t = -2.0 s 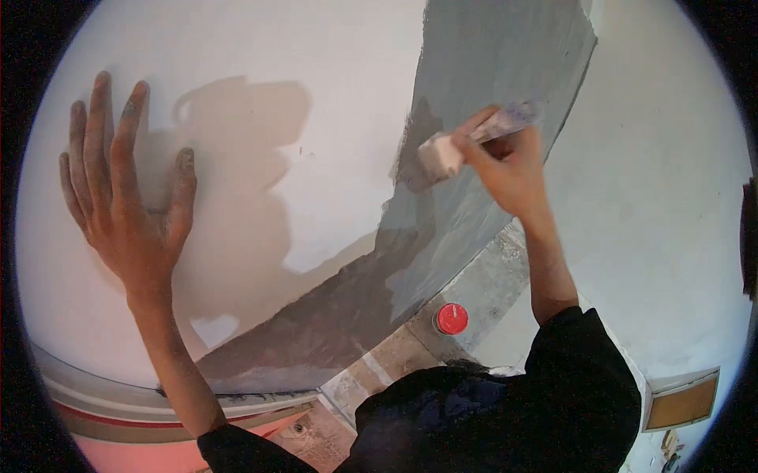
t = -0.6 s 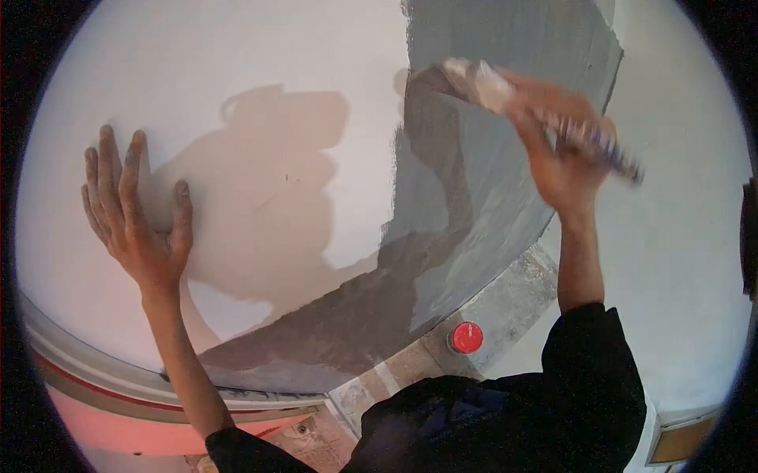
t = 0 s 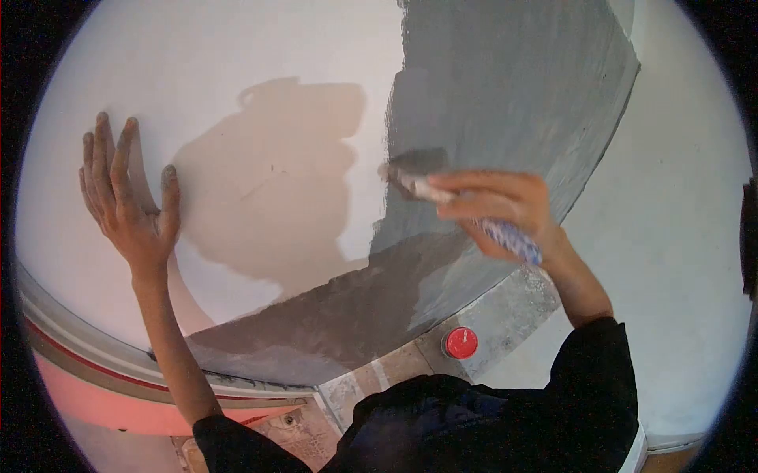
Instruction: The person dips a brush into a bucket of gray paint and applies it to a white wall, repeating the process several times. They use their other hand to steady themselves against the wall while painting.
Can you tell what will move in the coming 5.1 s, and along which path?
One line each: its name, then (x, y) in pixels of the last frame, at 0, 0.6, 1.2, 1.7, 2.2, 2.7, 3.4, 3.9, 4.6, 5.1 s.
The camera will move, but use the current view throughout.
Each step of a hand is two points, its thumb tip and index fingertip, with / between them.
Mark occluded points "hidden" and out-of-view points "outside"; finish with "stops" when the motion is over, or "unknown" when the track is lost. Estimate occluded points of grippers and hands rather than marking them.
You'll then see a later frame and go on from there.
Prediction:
paintbrush with blue-and-white patterned handle: (456, 203) (470, 129) (464, 106) (557, 5) outside outside hidden hidden outside (594, 191)
left hand: (162, 160)/(133, 117) (160, 161)/(131, 121) (153, 163)/(126, 120) (151, 168)/(124, 121) (150, 169)/(121, 123) (147, 172)/(118, 126) (151, 179)/(125, 122) (148, 177)/(120, 125) (149, 180)/(118, 129) (286, 269)/(259, 232)
right hand: (458, 224)/(444, 212) (472, 148)/(462, 133) (472, 119)/(471, 97) (567, 11)/outside outside outside unknown

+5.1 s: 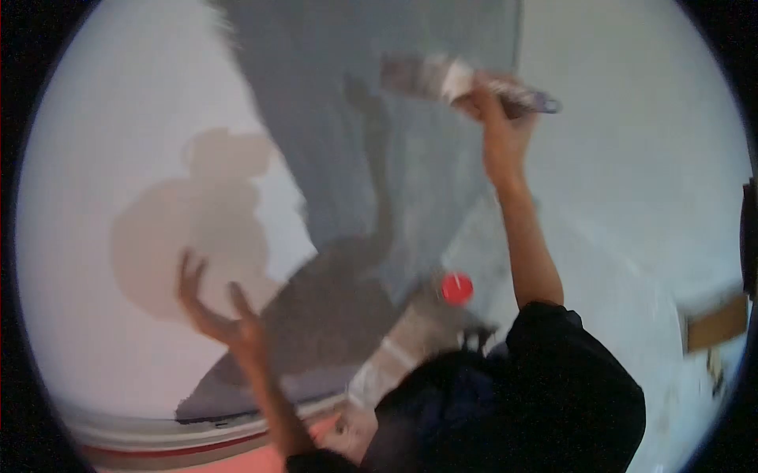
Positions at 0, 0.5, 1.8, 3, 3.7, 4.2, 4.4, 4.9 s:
paintbrush with blue-and-white patterned handle: (470, 85) (530, 369) (565, 292) hidden outside outside outside outside
left hand: (225, 276)/(193, 254) (484, 388)/(489, 362) (369, 350)/(366, 331) (105, 200)/(71, 154) stops
right hand: (477, 84)/(477, 79) (531, 365)/(532, 364) (574, 304)/(570, 291) unknown

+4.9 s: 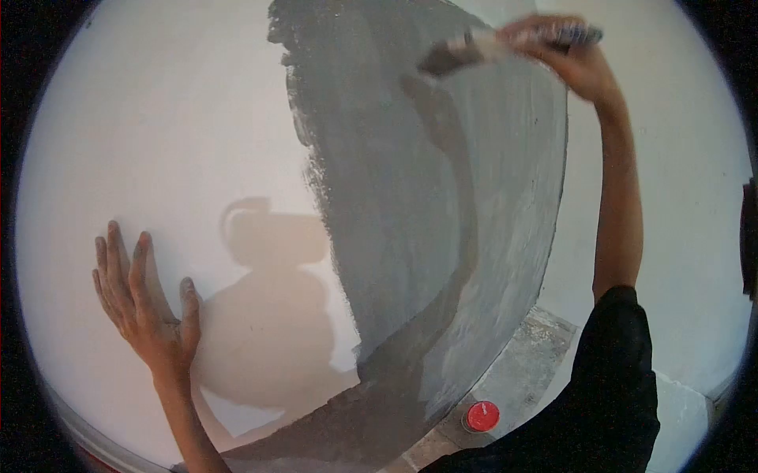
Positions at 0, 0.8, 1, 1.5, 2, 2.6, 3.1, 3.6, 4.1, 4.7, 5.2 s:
paintbrush with blue-and-white patterned handle: (506, 44) (480, 43) outside (577, 282) (559, 408) outside outside outside outside outside outside
left hand: (171, 283)/(147, 234) (167, 285)/(140, 233) (172, 288)/(142, 234) (169, 274)/(142, 226) (327, 462)/(306, 443) outside outside outside outside outside outside
right hand: (523, 50)/(511, 36) (489, 39)/(481, 36) outside outside (574, 411)/(567, 403) outside outside outside outside outside outside

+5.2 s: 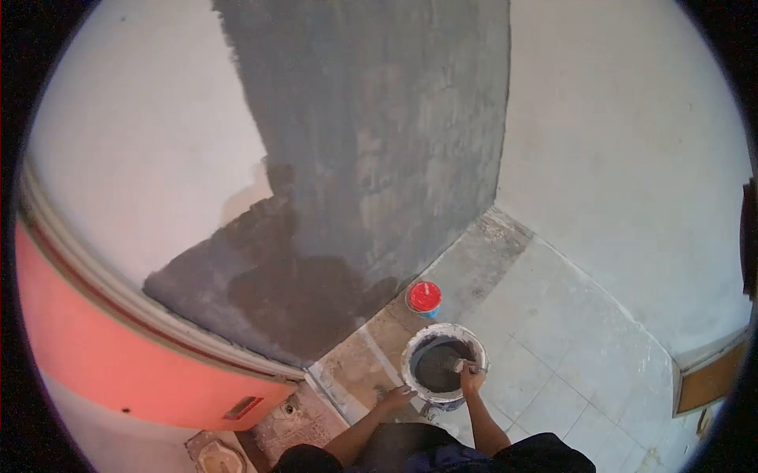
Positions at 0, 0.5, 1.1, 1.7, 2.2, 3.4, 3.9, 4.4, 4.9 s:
paintbrush with blue-and-white patterned handle: (465, 367) (464, 367) (429, 299) (266, 206) (269, 193) (266, 192) (270, 192) (272, 179) (274, 146)
left hand: (416, 397)/(412, 388) (397, 396)/(393, 391) (241, 296)/(239, 286) (134, 180)/(122, 166) stops
right hand: (464, 364)/(464, 364) (463, 362)/(463, 359) (434, 304)/(436, 298) (271, 212)/(260, 205) (272, 198)/(262, 191) (271, 204)/(259, 191) (276, 194)/(264, 189) (280, 185)/(264, 177) (278, 153)/(268, 149)

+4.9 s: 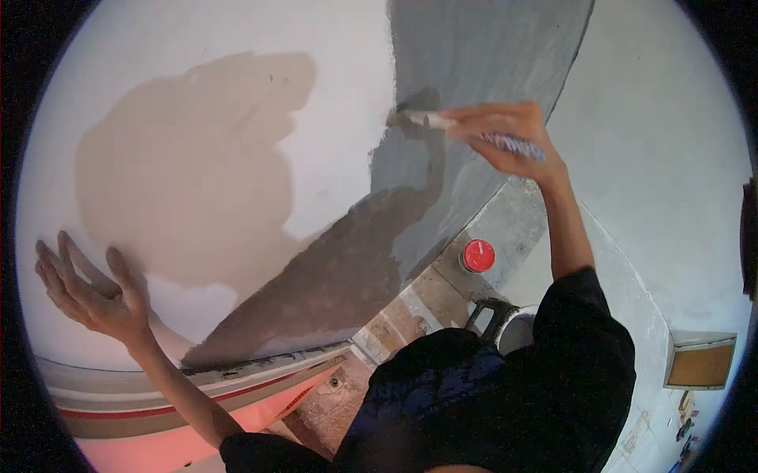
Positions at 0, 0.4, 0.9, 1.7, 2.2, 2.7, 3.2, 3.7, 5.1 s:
paintbrush with blue-and-white patterned handle: (459, 127) (429, 137) (412, 169) (467, 68) (438, 107) (516, 286) (535, 354) (522, 335) (534, 344)
right hand: (465, 141)/(450, 132) (442, 155)/(424, 144) (426, 181)/(403, 172) (480, 90)/(465, 79) (447, 113)/(436, 107) (523, 285)/(517, 280) (534, 352)/(533, 351) (523, 329)/(520, 330) (542, 345)/(541, 343)

